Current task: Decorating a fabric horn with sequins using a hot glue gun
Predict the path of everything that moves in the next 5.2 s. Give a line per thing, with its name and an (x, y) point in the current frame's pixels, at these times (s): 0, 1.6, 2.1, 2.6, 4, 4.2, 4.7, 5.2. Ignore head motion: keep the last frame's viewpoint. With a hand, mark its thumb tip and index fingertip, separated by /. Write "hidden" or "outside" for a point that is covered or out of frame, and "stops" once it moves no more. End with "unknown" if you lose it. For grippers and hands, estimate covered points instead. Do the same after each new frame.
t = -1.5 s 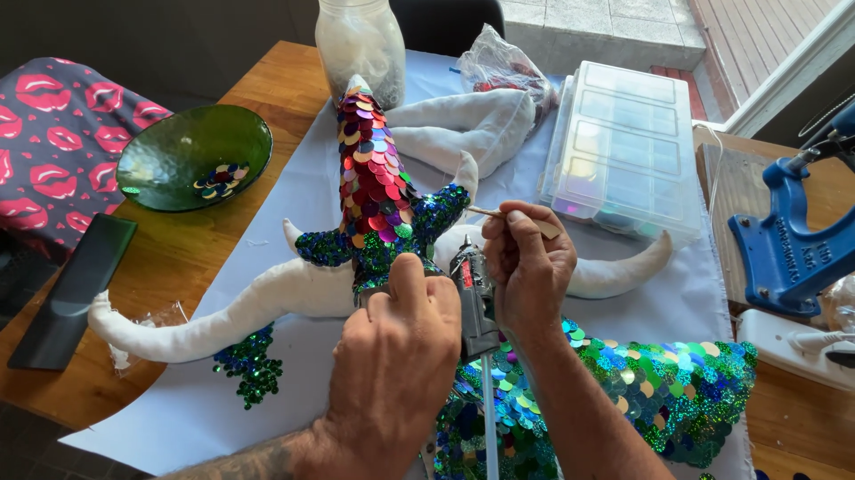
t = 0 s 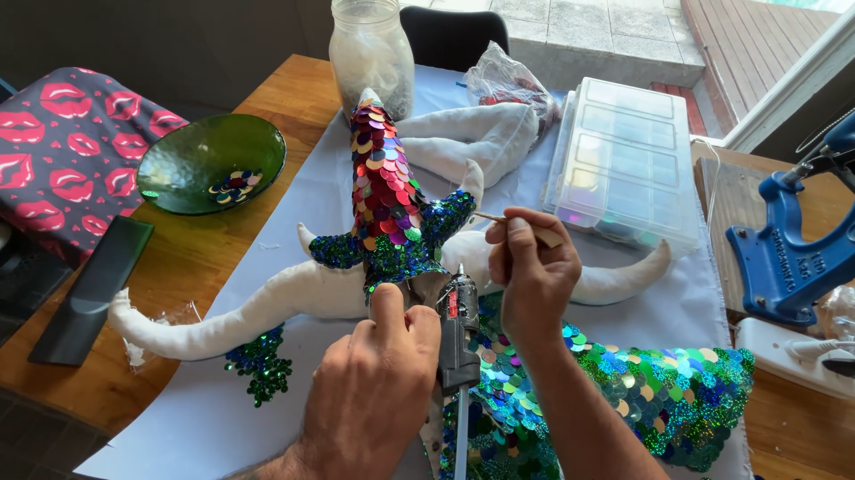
black hot glue gun: (457, 333) (259, 428) hidden hidden (197, 435) (195, 435) (186, 441) (173, 448)
thin wooden pick tool: (526, 228) hidden (784, 368) (429, 456) (294, 478) (469, 305) (459, 250) (501, 242)
left hand: (397, 323)/(407, 327) (254, 409)/(185, 439) unknown
right hand: (517, 222)/(505, 217) (771, 421)/(771, 475) outside/(842, 350) (475, 453)/(452, 459) (313, 473)/(308, 453) (461, 324)/(472, 314) (436, 253)/(444, 238) (527, 273)/(518, 239)

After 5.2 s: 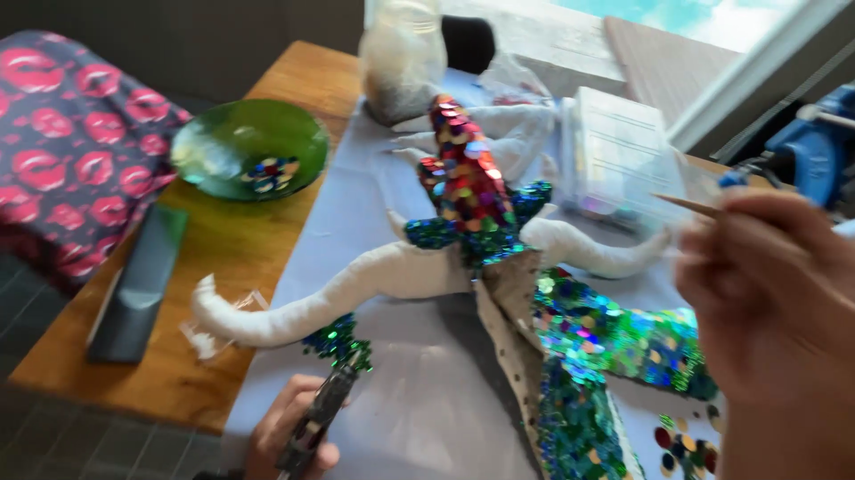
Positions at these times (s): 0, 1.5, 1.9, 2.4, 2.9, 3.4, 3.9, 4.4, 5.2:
black hot glue gun: (319, 416) (286, 398) (284, 393) (293, 392) (296, 385) (314, 396) (394, 291) stops
thin wooden pick tool: (695, 207) (402, 344) (395, 341) (389, 337) (419, 330) (428, 333) (454, 337) (449, 337) (447, 338)
left hand: (330, 455)/(342, 404) (305, 408)/(313, 394) (302, 406)/(312, 394) (310, 408)/(316, 390) (310, 399)/(315, 394) (333, 407)/(320, 390) (411, 310)/(388, 298) stops
right hand: (723, 227)/(713, 203) (390, 345)/(385, 343) (384, 346)/(380, 343) (383, 343)/(381, 344) (415, 329)/(411, 328) (422, 331)/(418, 330) (443, 335)/(442, 325) stops

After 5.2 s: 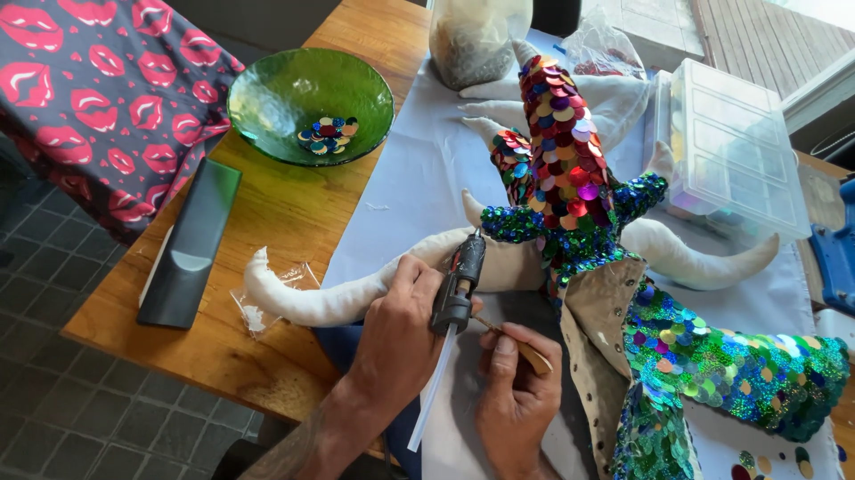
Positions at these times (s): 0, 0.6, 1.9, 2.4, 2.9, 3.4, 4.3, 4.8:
black hot glue gun: (460, 283) (442, 312) (419, 376) (413, 379) (399, 389) (293, 412) (348, 387) (351, 386)
thin wooden pick tool: (516, 344) (504, 322) (504, 277) (503, 279) (481, 321) (479, 371) (445, 310) (428, 314)
small green sequin: hidden (479, 273) (483, 230) (481, 228) hidden hidden hidden hidden
left hand: (476, 304)/(452, 286) (464, 337)/(435, 319) (445, 399)/(419, 367) (440, 401)/(415, 374) (428, 408)/(404, 378) (327, 438)/(298, 423) (374, 407)/(375, 386) (377, 407)/(376, 386)
right hand: (507, 344)/(507, 329) (495, 324)/(503, 307) (490, 276)/(499, 261) (490, 279)/(498, 263) (471, 317)/(473, 305) (464, 377)/(466, 360) (432, 314)/(423, 306) (420, 320)/(413, 308)

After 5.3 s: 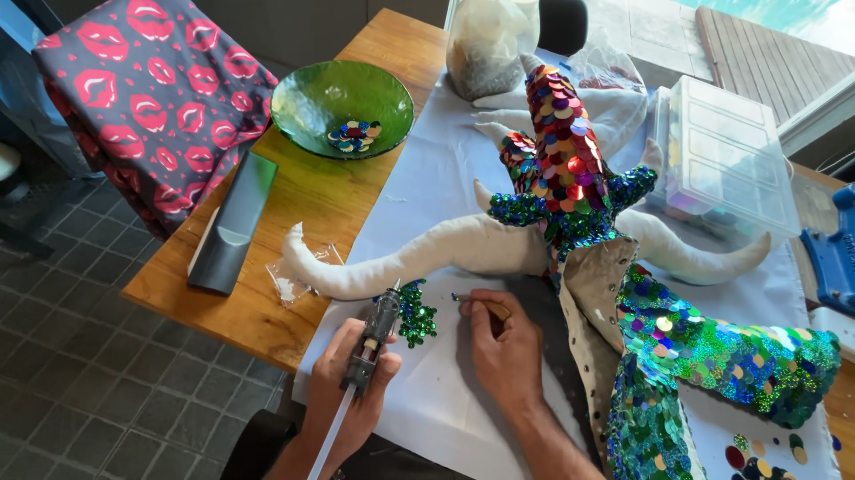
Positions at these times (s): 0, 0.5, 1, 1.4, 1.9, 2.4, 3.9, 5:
black hot glue gun: (373, 340) (371, 339) (371, 339) (368, 341) (365, 342) (375, 330) (477, 266) (475, 264)
thin wooden pick tool: (488, 305) (495, 329) (491, 321) (494, 307) (497, 290) (502, 294) (517, 298) (499, 312)
small blue-green sequin: (454, 296) (472, 299) (472, 299) (472, 298) (472, 297) (469, 300) hidden hidden
left hand: (393, 354)/(395, 344) (395, 351)/(393, 343) (393, 352)/(393, 343) (390, 355)/(391, 342) (389, 354)/(391, 343) (397, 344)/(395, 346) (495, 285)/(467, 281) (493, 283)/(466, 280)
right hand: (479, 306)/(471, 298) (481, 327)/(476, 319) (478, 327)/(476, 309) (471, 291)/(463, 296) (498, 285)/(490, 298) (506, 285)/(491, 294) (504, 297)/(507, 287) (496, 313)/(495, 311)

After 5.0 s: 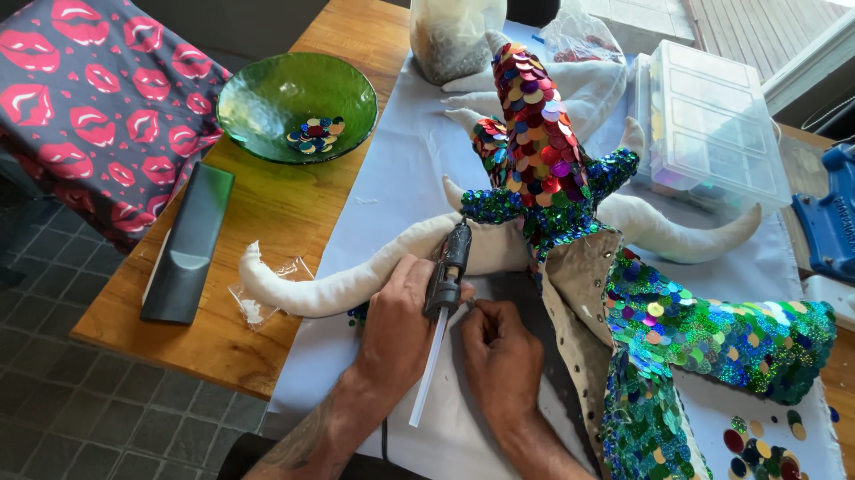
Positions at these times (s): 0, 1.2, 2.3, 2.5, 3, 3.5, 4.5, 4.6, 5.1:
black hot glue gun: (449, 268) (447, 272) (422, 335) (422, 336) (419, 336) (418, 334) (382, 355) (377, 363) (367, 375)
thin wooden pick tool: (481, 313) (488, 310) (480, 266) (480, 263) (488, 276) (487, 286) (505, 344) (493, 326) (487, 302)
small blue-green sequin: hidden (472, 283) (469, 226) (468, 221) (473, 242) (479, 245) (466, 292) stops
left hand: (469, 287)/(441, 286) (468, 290)/(443, 289) (450, 351)/(422, 330) (450, 351)/(424, 331) (448, 351)/(429, 336) (448, 352)/(422, 330) (410, 362)/(395, 348) (405, 369)/(392, 355) (391, 374)/(380, 364)
right hand: (478, 314)/(477, 312) (486, 311)/(487, 305) (475, 263)/(482, 252) (475, 258)/(481, 247) (482, 266)/(488, 256) (482, 279)/(489, 269) (490, 340)/(491, 320) (485, 329)/(482, 309) (488, 302)/(481, 292)

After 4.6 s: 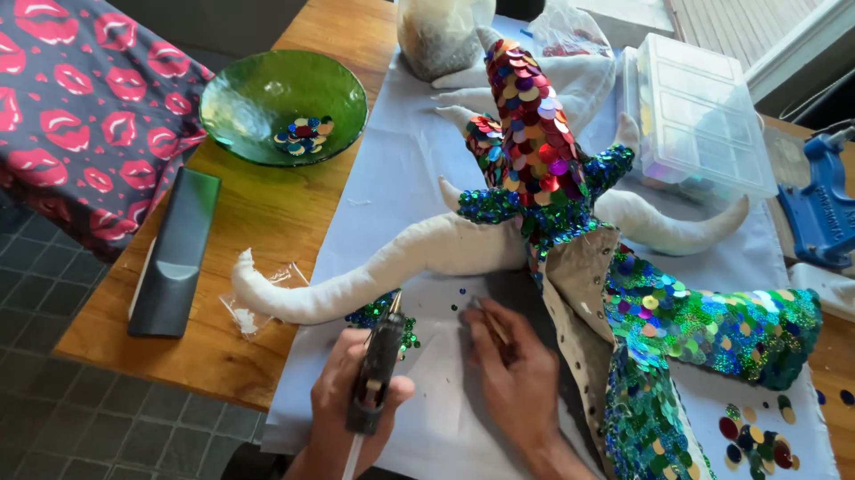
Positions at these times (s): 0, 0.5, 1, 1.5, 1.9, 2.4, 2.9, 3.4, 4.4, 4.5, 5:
black hot glue gun: (377, 369) (367, 382) (363, 382) (363, 378) (363, 377) (359, 381) (360, 380) (362, 379) (366, 372) (370, 370) (405, 377)
thin wooden pick tool: (492, 325) (484, 302) (478, 312) (473, 317) (472, 314) (474, 299) (467, 257) (472, 254) (456, 309) (464, 343) (480, 386)
small blue-green sequin: (462, 291) (461, 293) (457, 293) (461, 291) (458, 291) (457, 265) (459, 220) hidden hidden hidden hidden
left hand: (406, 375)/(391, 360) (392, 380)/(380, 370) (391, 380)/(379, 372) (391, 377)/(381, 368) (390, 380)/(381, 367) (388, 381)/(378, 369) (390, 385)/(378, 369) (392, 383)/(384, 369) (398, 388)/(391, 357) (401, 387)/(392, 354) (432, 384)/(406, 354)
right hand: (483, 329)/(480, 309) (486, 301)/(478, 291) (476, 308)/(469, 297) (475, 321)/(471, 314) (476, 323)/(469, 313) (469, 309)/(472, 284) (463, 263)/(471, 241) (465, 255)/(472, 235) (454, 321)/(456, 297) (459, 348)/(460, 325) (480, 406)/(485, 386)

